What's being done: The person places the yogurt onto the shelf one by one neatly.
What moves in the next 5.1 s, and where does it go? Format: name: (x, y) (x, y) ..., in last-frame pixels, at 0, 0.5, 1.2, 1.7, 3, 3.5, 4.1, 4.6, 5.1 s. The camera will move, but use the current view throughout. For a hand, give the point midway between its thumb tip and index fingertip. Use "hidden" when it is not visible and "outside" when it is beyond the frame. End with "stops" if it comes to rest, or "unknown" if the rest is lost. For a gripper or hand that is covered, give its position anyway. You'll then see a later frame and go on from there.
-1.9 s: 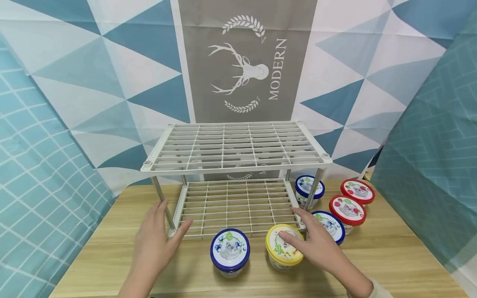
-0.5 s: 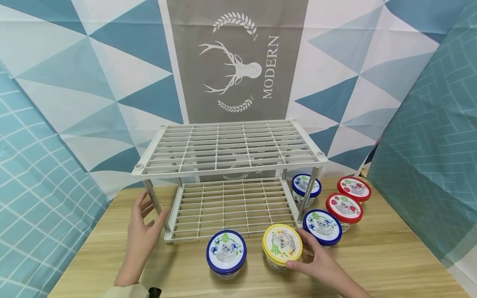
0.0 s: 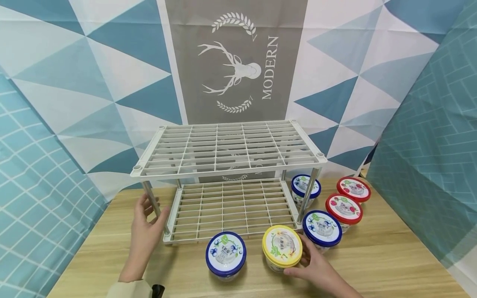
yellow-lidded yogurt tub: (282, 248) (282, 249) (282, 248) (283, 246) (282, 236) (277, 227) (270, 220) (263, 211) (251, 199)
right hand: (288, 253) (282, 255) (280, 254) (282, 251) (281, 236) (275, 226) (268, 219) (261, 208) (248, 195)

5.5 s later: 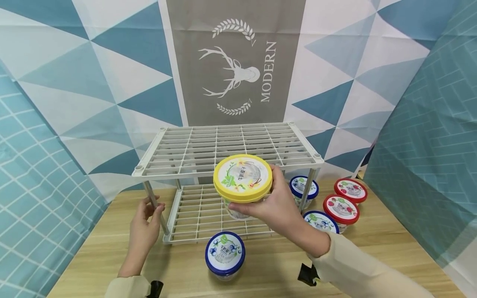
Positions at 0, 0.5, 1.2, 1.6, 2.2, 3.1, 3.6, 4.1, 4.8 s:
yellow-lidded yogurt tub: (243, 187) (237, 174) (229, 156) (223, 150) (210, 142) (193, 139) (188, 139) stops
right hand: (241, 184) (235, 171) (227, 152) (219, 144) (207, 137) (190, 135) (185, 136) stops

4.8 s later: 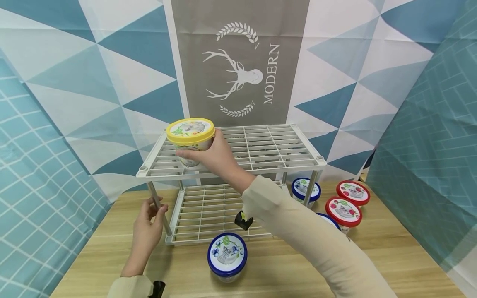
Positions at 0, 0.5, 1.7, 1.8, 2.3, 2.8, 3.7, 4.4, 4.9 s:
right hand: (187, 138) (204, 138) (233, 177) (236, 182) (246, 203) (249, 224) (246, 246) (240, 256) (235, 259)

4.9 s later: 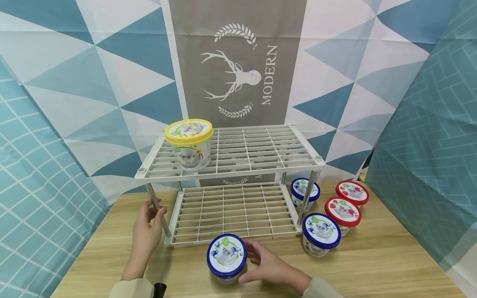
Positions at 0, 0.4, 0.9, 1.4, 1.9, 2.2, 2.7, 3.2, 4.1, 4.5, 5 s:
blue-lidded yogurt tub: (227, 257) (227, 257) (227, 258) (227, 258) (228, 257) (231, 256) (237, 250) (244, 242) (248, 229) (250, 224) (249, 222)
right hand: (234, 260) (230, 262) (225, 262) (224, 263) (223, 262) (225, 262) (233, 254) (242, 246) (245, 232) (247, 227) (245, 225)

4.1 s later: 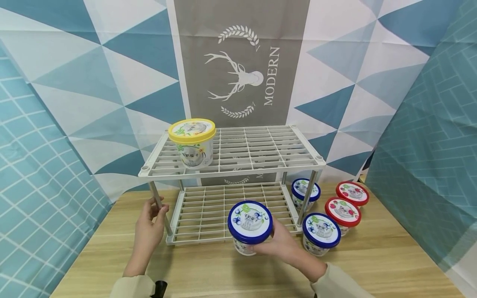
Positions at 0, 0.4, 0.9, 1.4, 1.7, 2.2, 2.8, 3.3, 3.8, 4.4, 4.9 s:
blue-lidded yogurt tub: (250, 228) (252, 222) (251, 220) (251, 215) (251, 211) (250, 205) (252, 191) (254, 181) (251, 173) (251, 161) (253, 154)
right hand: (247, 230) (248, 226) (246, 223) (247, 218) (247, 214) (247, 208) (248, 192) (250, 181) (247, 173) (249, 160) (250, 153)

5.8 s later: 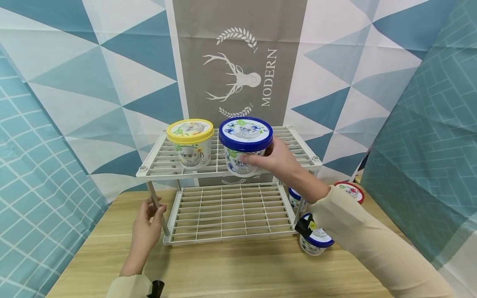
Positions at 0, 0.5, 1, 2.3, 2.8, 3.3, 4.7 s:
blue-lidded yogurt tub: (245, 147) (245, 144) (247, 140) (241, 141) (240, 140) stops
right hand: (242, 145) (245, 142) (248, 137) (240, 137) (238, 136) stops

